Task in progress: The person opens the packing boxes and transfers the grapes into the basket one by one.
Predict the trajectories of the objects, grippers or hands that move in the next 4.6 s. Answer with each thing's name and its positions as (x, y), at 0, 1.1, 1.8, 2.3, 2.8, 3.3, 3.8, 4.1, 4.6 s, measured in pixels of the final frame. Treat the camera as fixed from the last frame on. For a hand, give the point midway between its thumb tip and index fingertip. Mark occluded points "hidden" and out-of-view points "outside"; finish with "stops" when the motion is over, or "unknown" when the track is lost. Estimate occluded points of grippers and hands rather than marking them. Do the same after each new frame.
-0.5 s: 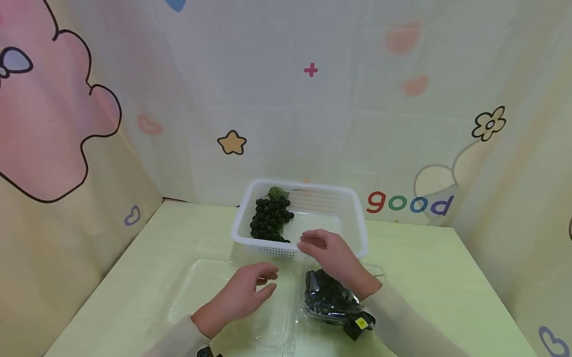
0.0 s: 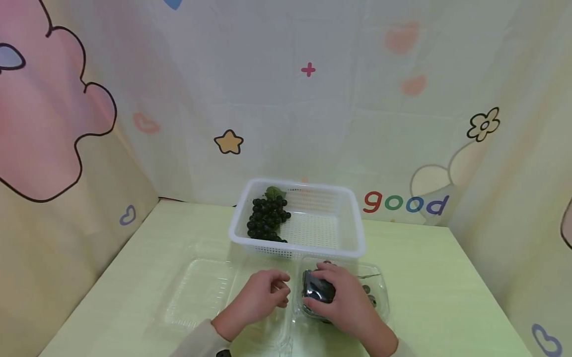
right hand: (308, 280) (311, 297) (311, 296) (308, 298) (302, 300) (304, 300) (302, 295) (316, 295) (354, 302)

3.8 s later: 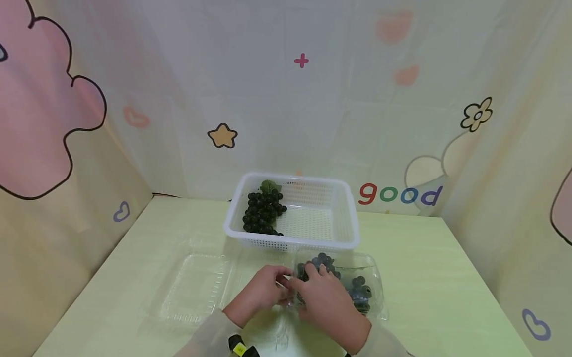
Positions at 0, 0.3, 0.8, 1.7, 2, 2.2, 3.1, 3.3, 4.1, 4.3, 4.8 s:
clear plastic clamshell box: (338, 286) (338, 285) (336, 285) (336, 285) (337, 286) (338, 288) (359, 285) (366, 284) (380, 278) (384, 277) (393, 273)
dark grape bunch with green leaves: (331, 283) (330, 284) (330, 285) (329, 285) (331, 287) (332, 290) (358, 289) (364, 288) (381, 282) (385, 282) (394, 280)
left hand: (297, 277) (298, 278) (298, 278) (298, 278) (298, 280) (301, 282) (327, 285) (333, 285) (353, 282) (356, 279) (364, 274)
right hand: (298, 287) (312, 287) (349, 293) (362, 293) (364, 292) (367, 293) (396, 278) (400, 273) (403, 260) (406, 258) (415, 251)

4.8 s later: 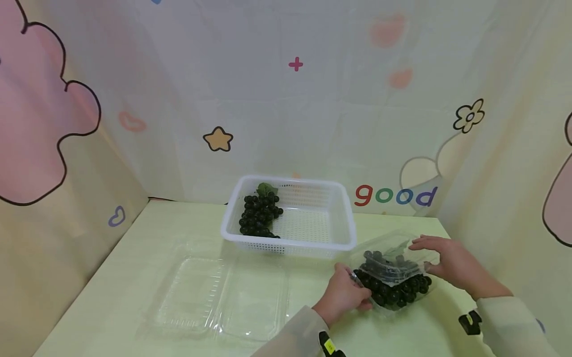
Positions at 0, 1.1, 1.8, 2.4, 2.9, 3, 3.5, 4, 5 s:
clear plastic clamshell box: (390, 274) (398, 269) (393, 266) (387, 277) (380, 287) (380, 288) (376, 292) (375, 293) (370, 295)
dark grape bunch with green leaves: (391, 281) (396, 281) (388, 286) (372, 297) (364, 301) (363, 302) (361, 302) (361, 302) (353, 302)
left hand: (361, 275) (365, 271) (352, 271) (335, 269) (329, 267) (329, 266) (326, 266) (322, 280) (321, 286)
right hand: (411, 251) (419, 226) (433, 217) (430, 236) (425, 257) (425, 261) (423, 268) (405, 253) (376, 277)

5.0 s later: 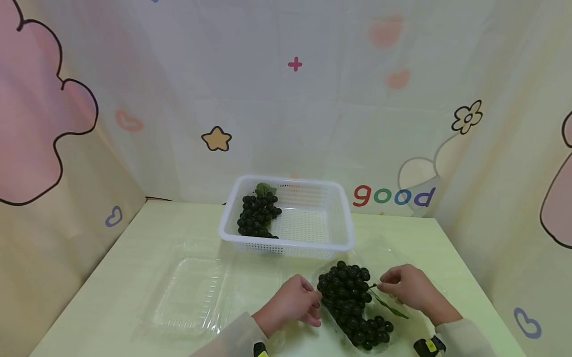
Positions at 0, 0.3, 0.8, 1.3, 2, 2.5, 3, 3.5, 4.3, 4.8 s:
clear plastic clamshell box: (368, 296) (362, 297) (351, 301) stops
dark grape bunch with green leaves: (351, 302) (343, 302) (328, 299) (324, 299) (323, 299) (324, 299) (325, 299) (323, 298) stops
left hand: (319, 287) (315, 282) (305, 276) (301, 275) (298, 276) (298, 278) (300, 278) (299, 281) (301, 285) (302, 285)
right hand: (375, 278) (371, 282) (361, 288) (356, 289) (349, 273) (335, 275) (325, 277) (318, 278) (315, 273) (314, 273)

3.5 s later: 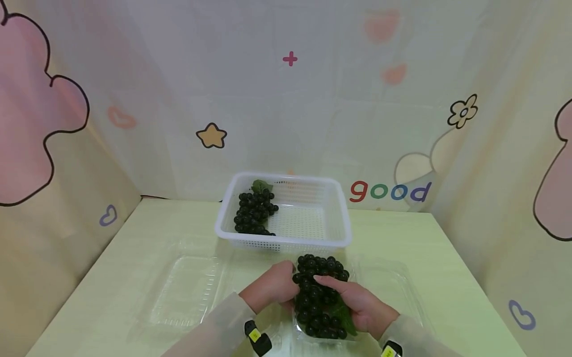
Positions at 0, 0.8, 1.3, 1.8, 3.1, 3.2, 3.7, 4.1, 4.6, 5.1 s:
dark grape bunch with green leaves: (321, 295) (320, 295) (319, 293) (320, 292) (324, 287) (326, 286) (333, 281) (338, 266) (339, 242) (337, 216)
right hand: (315, 275) (313, 270) (311, 269) (312, 270) (320, 264) (320, 263) (327, 261) (333, 251) (337, 227) (337, 203)

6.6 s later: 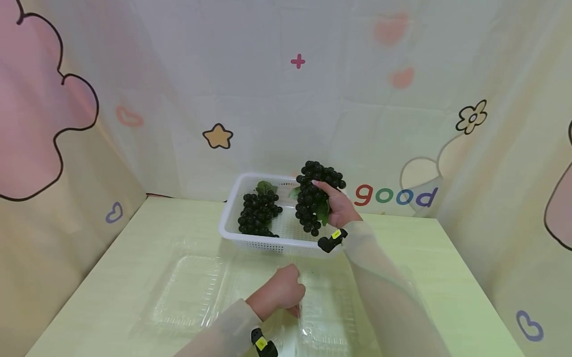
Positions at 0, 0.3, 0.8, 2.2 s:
dark grape bunch with green leaves: (317, 194) (313, 201) (311, 210) (301, 214)
right hand: (314, 183) (312, 191) (307, 200) (314, 204)

